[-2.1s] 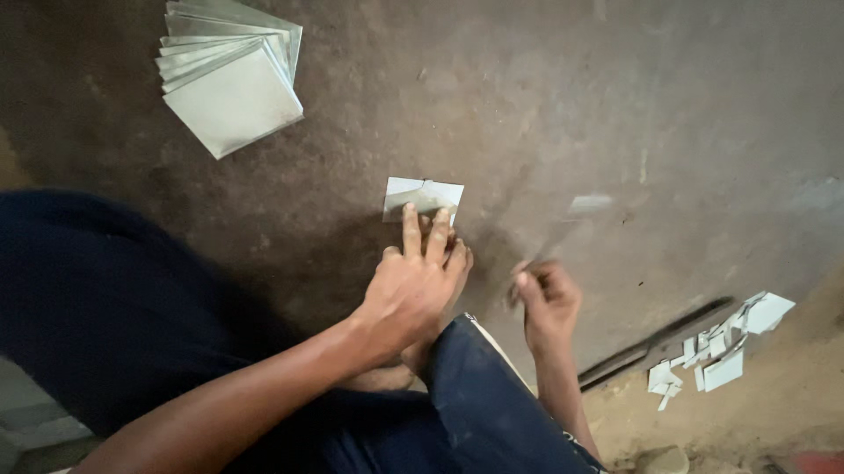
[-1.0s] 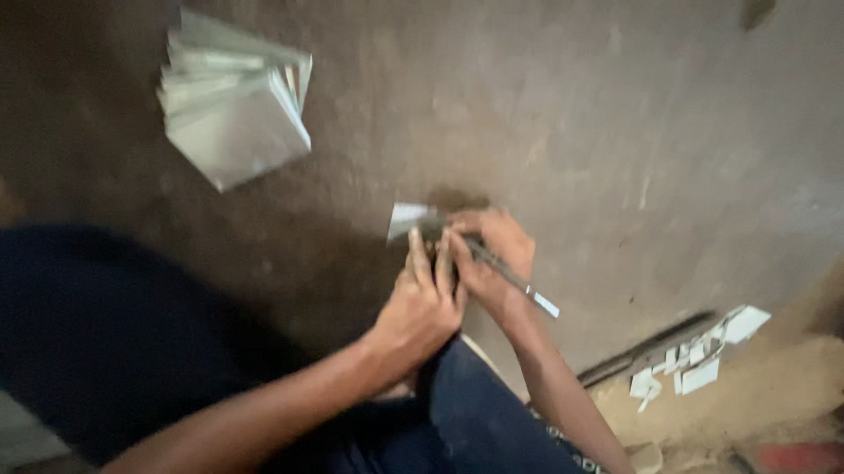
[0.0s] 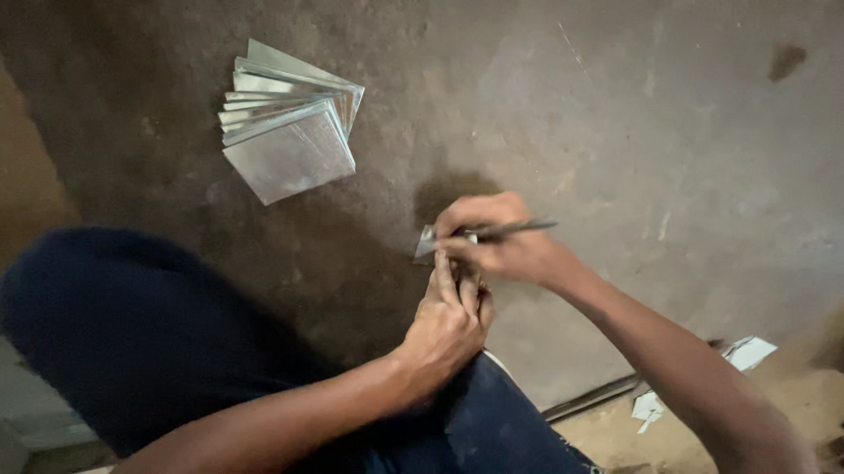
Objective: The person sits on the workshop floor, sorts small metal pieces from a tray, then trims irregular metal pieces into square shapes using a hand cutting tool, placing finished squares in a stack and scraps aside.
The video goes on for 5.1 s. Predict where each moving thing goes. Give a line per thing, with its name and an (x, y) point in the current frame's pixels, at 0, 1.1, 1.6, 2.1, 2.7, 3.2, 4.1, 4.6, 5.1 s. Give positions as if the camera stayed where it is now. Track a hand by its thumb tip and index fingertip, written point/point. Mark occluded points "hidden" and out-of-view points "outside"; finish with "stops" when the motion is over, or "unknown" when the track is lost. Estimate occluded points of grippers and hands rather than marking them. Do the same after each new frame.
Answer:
thin metal scriber: (498, 230) (507, 352) (452, 331) (452, 338) (525, 313) (507, 314) (497, 314) stops
diamond-shaped metal template: (429, 249) (457, 248) (456, 243) (457, 246) (468, 251) (465, 248) (447, 255) stops
rectangular metal sheets: (426, 241) (426, 241) (426, 241) (426, 241) (426, 241) (426, 241) (368, 242) (322, 199) (295, 231)
left hand: (470, 314)/(477, 281) (437, 247)/(450, 203) (441, 230)/(466, 149) (442, 235)/(469, 151) (466, 245)/(497, 183) (462, 245)/(497, 177) (400, 257)/(384, 192) (334, 217)/(312, 158) (306, 221)/(280, 176)
right hand: (439, 250)/(441, 237) (467, 300)/(466, 290) (420, 281)/(424, 281) (425, 284)/(429, 278) (493, 273)/(499, 272) (489, 272)/(498, 272) (498, 225)/(497, 211) (404, 207)/(398, 188) (368, 135)/(365, 138)

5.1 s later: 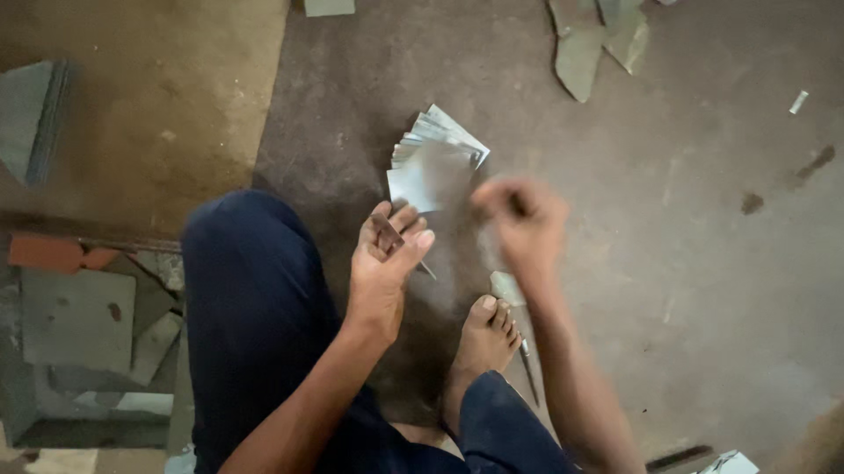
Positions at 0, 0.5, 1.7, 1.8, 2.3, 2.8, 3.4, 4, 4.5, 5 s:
rectangular metal sheets: (402, 245) (397, 241) (400, 241) (399, 246) (407, 244) (417, 234) (479, 276) (556, 269) (565, 270) (682, 283)
left hand: (423, 236)/(395, 205) (416, 238)/(389, 204) (416, 240)/(392, 208) (418, 242)/(394, 206) (428, 241)/(410, 204) (427, 244)/(413, 206) (487, 282)/(466, 211) (519, 259)/(533, 237) (513, 260)/(525, 226) (402, 174)/(401, 150)
right hand: (485, 186)/(481, 188) (487, 149)/(491, 148) (445, 228)/(441, 217) (454, 199)/(470, 169) (479, 215)/(479, 213) (453, 248)/(453, 236) (464, 328)/(484, 291) (571, 285)/(576, 272) (589, 284)/(589, 280) (711, 290)/(717, 286)

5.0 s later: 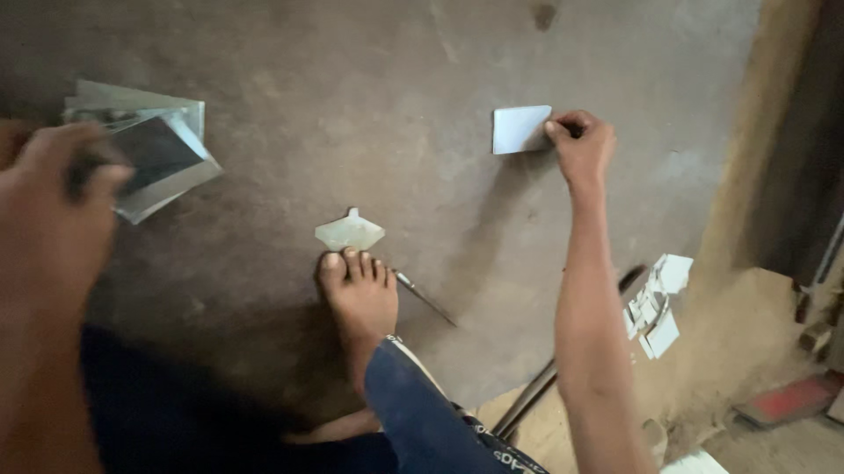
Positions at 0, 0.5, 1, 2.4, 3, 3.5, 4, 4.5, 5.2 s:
thin metal scriber: (423, 298) hidden hidden hidden (417, 306) (418, 247) (402, 248) (429, 239) (369, 202)
diamond-shaped metal template: (350, 232) (337, 235) (337, 236) (336, 207) (334, 238) (337, 238) (336, 242) (339, 247) (342, 249)
rectangular metal sheets: (148, 158) (326, 198) (333, 234) (333, 203) (330, 236) stops
left hand: (122, 175)/(94, 147) (297, 189)/(312, 170) (305, 238)/(298, 228) (320, 234)/(310, 201) (340, 281)/(327, 272) (360, 291)/(362, 256) (374, 293)/(369, 256) (383, 285)/(368, 258) (378, 289)/(367, 267)
right hand: (556, 121)/(559, 115) (378, 241)/(364, 218) (395, 245)/(384, 231) (358, 223)/(361, 192) (419, 326)/(438, 325) (382, 239)/(386, 231) (363, 237)/(369, 230) (388, 243)/(393, 236) (356, 216)/(345, 212)

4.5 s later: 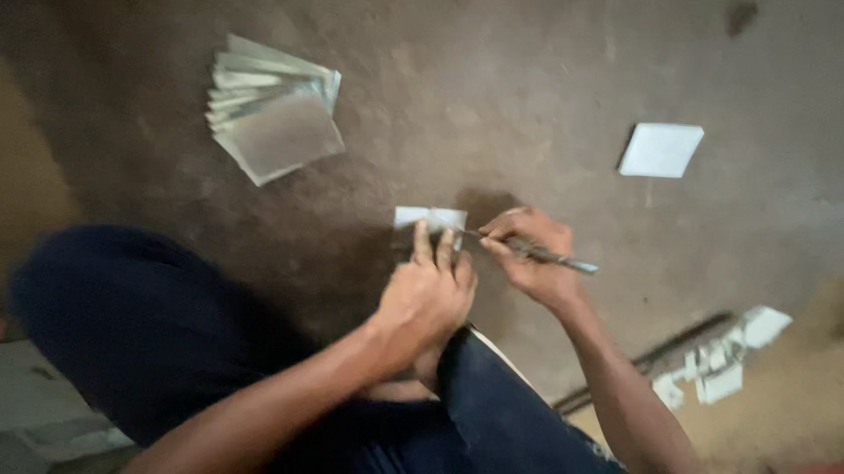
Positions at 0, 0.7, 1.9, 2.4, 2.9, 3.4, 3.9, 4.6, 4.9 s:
thin metal scriber: (530, 250) (484, 202) (474, 301) (506, 288) (479, 304) (483, 292) (488, 280) stops
diamond-shaped metal template: (430, 230) (430, 231) (442, 227) (449, 231) (449, 229) (434, 221) (438, 216) (427, 224) (427, 224)
rectangular metal sheets: (430, 224) (430, 224) (430, 224) (430, 224) (430, 224) (430, 224) (430, 224) (268, 211) (296, 214)
left hand: (466, 280)/(456, 248) (459, 282)/(451, 255) (413, 206)/(450, 147) (447, 224)/(471, 158) (449, 228)/(467, 163) (398, 242)/(369, 185) (361, 224)/(341, 183) (263, 201)/(236, 176) (296, 196)/(260, 162)
right hand: (483, 241)/(491, 236) (460, 209)/(453, 205) (447, 263)/(451, 261) (478, 261)/(487, 263) (456, 262)/(464, 261) (457, 225)/(453, 203) (468, 228)/(468, 201) (316, 165)/(299, 110) (308, 90)/(300, 82)

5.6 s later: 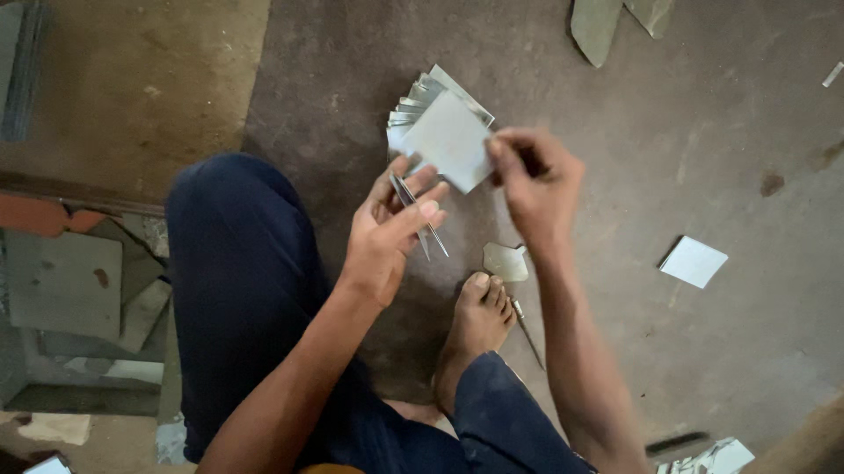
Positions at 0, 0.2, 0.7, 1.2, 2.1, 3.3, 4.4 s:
diamond-shaped metal template: (505, 262) (505, 262) (505, 262) (505, 262) (509, 265) (439, 223) (469, 201)
rectangular metal sheets: (415, 217) (412, 210) (434, 213) (556, 239) (713, 266) (704, 267) (704, 267)
small stack of shiny metal sheets: hidden hidden hidden hidden hidden (439, 150) (517, 191)
left hand: (425, 206)/(405, 160) (420, 200)/(407, 154) (438, 220)/(421, 154) (515, 235)/(530, 208) (489, 265)/(499, 244) (417, 230)/(419, 216) (454, 208)/(451, 177)
right hand: (497, 144)/(497, 140) (462, 205)/(466, 192) (450, 262)/(459, 231) (572, 257)/(579, 248) (692, 283)/(684, 279) (451, 168)/(465, 126) (538, 209)/(551, 201)

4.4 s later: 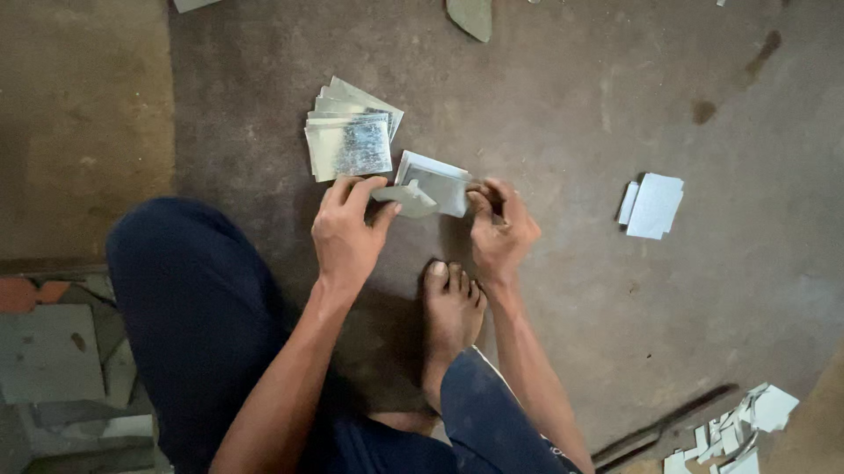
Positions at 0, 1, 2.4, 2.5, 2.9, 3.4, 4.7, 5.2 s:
thin metal scriber: hidden hidden (505, 304) (500, 313) (530, 305) (508, 283) (491, 236) (570, 333)
diamond-shaped metal template: (406, 198) (443, 231) (442, 256) (442, 255) (441, 256) (442, 259) (443, 260) (442, 252)
rectangular metal sheet: (438, 191) (447, 232) (443, 252) stops
left hand: (395, 208)/(381, 179) (417, 230)/(411, 215) (417, 276)/(418, 259) (425, 274)/(418, 266) (446, 319)/(461, 284) (453, 320)/(463, 285) (473, 311)/(468, 287) (426, 231)/(422, 178)
right hand: (479, 191)/(488, 180) (484, 247)/(484, 234) (496, 296)/(501, 285) (494, 329)/(511, 328) (511, 290)/(521, 287) (474, 263)/(482, 258) (479, 231)/(467, 219) (495, 292)/(494, 280)

